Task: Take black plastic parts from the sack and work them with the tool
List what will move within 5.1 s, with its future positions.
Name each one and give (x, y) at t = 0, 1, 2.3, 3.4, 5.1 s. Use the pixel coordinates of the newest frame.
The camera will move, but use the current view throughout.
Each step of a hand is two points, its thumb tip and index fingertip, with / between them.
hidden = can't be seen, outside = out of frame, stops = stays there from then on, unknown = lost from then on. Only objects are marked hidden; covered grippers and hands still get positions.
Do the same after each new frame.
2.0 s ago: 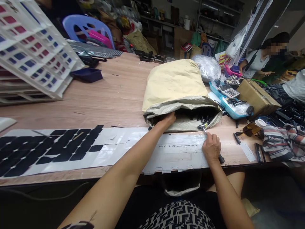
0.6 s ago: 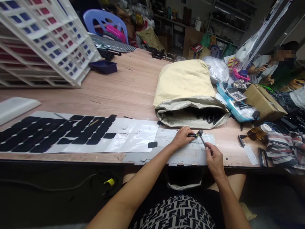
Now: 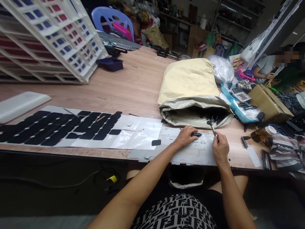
left hand: (197, 138)/(199, 133) (190, 134)/(192, 131) (195, 136)/(197, 134) (195, 136)/(197, 133) (192, 115)/(192, 112)

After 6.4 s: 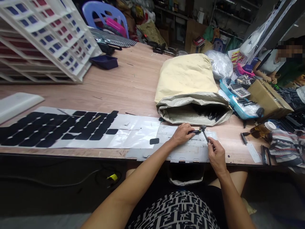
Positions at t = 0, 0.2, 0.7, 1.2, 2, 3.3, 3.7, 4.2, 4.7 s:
small hammer with black grip: (209, 142) (205, 143) (216, 136) (216, 136) (214, 136) (211, 143) (206, 144) (217, 134) (216, 137)
black plastic part: (194, 132) (192, 132) (194, 133) (194, 164) hidden hidden hidden hidden hidden
black plastic part: hidden hidden hidden hidden hidden (196, 132) (193, 132) (196, 132) (196, 163)
left hand: (194, 134)/(196, 132) (193, 134)/(196, 131) (193, 134)/(195, 132) (193, 166)/(196, 163) (202, 113)/(198, 114) (195, 134)/(197, 133) (195, 134)/(196, 133) (195, 134)/(197, 132) (195, 165)/(198, 161)
right hand: (209, 143)/(206, 138) (206, 145)/(202, 139) (217, 134)/(214, 128) (215, 135)/(214, 129) (214, 136)/(214, 130) (212, 144)/(209, 139) (207, 145)/(203, 140) (218, 134)/(215, 129) (216, 135)/(215, 130)

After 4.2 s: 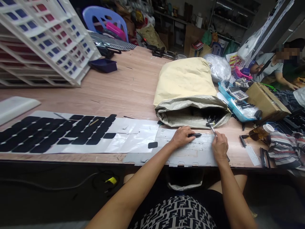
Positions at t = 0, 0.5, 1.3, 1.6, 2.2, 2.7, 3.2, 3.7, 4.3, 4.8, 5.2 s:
small hammer with black grip: (217, 137) (216, 139) (215, 140) (215, 139) (217, 139) (209, 146) (215, 140) stops
black plastic part: (195, 135) (195, 166) hidden hidden hidden hidden hidden hidden hidden hidden hidden
black plastic part: hidden hidden hidden hidden (195, 135) (194, 135) (195, 135) (197, 183) hidden hidden hidden
black plastic part: hidden hidden hidden hidden hidden hidden hidden hidden hidden (188, 110) (193, 135)
left hand: (194, 136)/(196, 134) (195, 169)/(197, 164) (196, 112)/(191, 112) (193, 117)/(190, 116) (195, 137)/(195, 134) (195, 137)/(195, 134) (194, 137)/(195, 135) (195, 182)/(198, 180) (196, 118)/(196, 119) (193, 115)/(191, 114) (193, 137)/(194, 135)
right hand: (217, 137)/(215, 131) (216, 137)/(215, 132) (215, 138)/(214, 133) (215, 138)/(214, 133) (217, 139)/(215, 134) (210, 147)/(207, 142) (215, 141)/(213, 135) (216, 139)/(215, 134) stops

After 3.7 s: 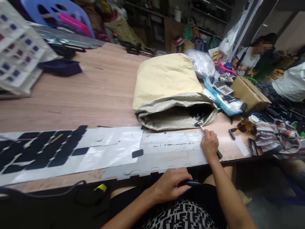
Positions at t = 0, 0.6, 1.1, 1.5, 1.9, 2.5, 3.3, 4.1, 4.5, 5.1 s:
small hammer with black grip: (207, 137) (207, 135) (206, 137) (207, 137) (207, 136) (207, 137) (199, 139) (207, 128) (207, 133) (207, 134)
black plastic part: hidden hidden (174, 109) (182, 134) (182, 134) (182, 134) (182, 132) (182, 131) (187, 140) hidden
left hand: (188, 183)/(191, 180) (183, 117)/(183, 117) (180, 114)/(178, 113) (182, 137)/(183, 134) (183, 136)/(184, 133) (182, 136)/(183, 133) (182, 134)/(184, 131) (181, 134)/(183, 131) (187, 144)/(188, 142) (187, 139)/(190, 137)
right hand: (206, 136)/(205, 131) (206, 134)/(205, 129) (205, 135)/(204, 130) (206, 135)/(205, 130) (206, 135)/(206, 130) (206, 135)/(205, 130) (198, 140)/(195, 134) (207, 129)/(205, 124) (206, 131)/(204, 126) (205, 132)/(204, 126)

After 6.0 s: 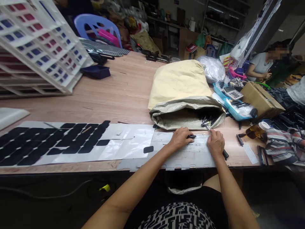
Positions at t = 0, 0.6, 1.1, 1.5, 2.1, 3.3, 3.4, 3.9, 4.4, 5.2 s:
small hammer with black grip: (213, 137) (210, 136) (203, 145) (208, 138) (216, 140) (215, 138) (216, 139) (216, 138) (213, 137) (206, 143)
black plastic part: (191, 136) (190, 136) (189, 136) (190, 135) (194, 161) hidden hidden hidden hidden hidden
black plastic part: hidden hidden hidden hidden hidden (194, 122) (190, 128) (193, 131) stops
left hand: (193, 140)/(193, 136) (189, 139)/(192, 136) (189, 138)/(192, 135) (190, 138)/(191, 132) (191, 162)/(194, 159) (191, 125)/(192, 125) (186, 129)/(188, 129) (195, 135)/(192, 132) stops
right hand: (212, 136)/(211, 130) (211, 138)/(208, 132) (203, 146)/(200, 141) (209, 140)/(206, 134) (215, 137)/(214, 133) (214, 137)/(214, 132) (214, 137)/(214, 132) (214, 136)/(214, 132) (213, 139)/(211, 133) (206, 144)/(205, 139)

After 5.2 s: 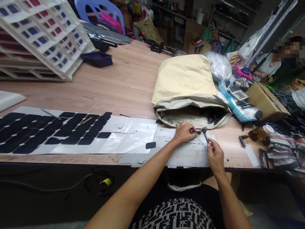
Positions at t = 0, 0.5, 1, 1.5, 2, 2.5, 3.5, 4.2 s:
small hammer with black grip: (209, 143) (210, 142) (210, 143) (207, 143) (217, 133) (218, 139) (217, 139) (215, 139)
black plastic part: (195, 132) (195, 132) (195, 132) (194, 131) (195, 131) (198, 162) hidden hidden
black plastic part: hidden hidden hidden hidden hidden hidden (208, 120) (195, 131)
left hand: (196, 135)/(195, 132) (195, 134)/(195, 131) (195, 134)/(195, 131) (195, 134)/(195, 131) (196, 134)/(196, 130) (198, 166)/(200, 162) (207, 123)/(206, 121) (195, 133)/(196, 131)
right hand: (209, 145)/(208, 139) (210, 143)/(209, 138) (209, 144)/(208, 138) (207, 144)/(205, 138) (216, 136)/(216, 130) (218, 137)/(216, 132) (216, 137)/(216, 132) (216, 140)/(214, 134)

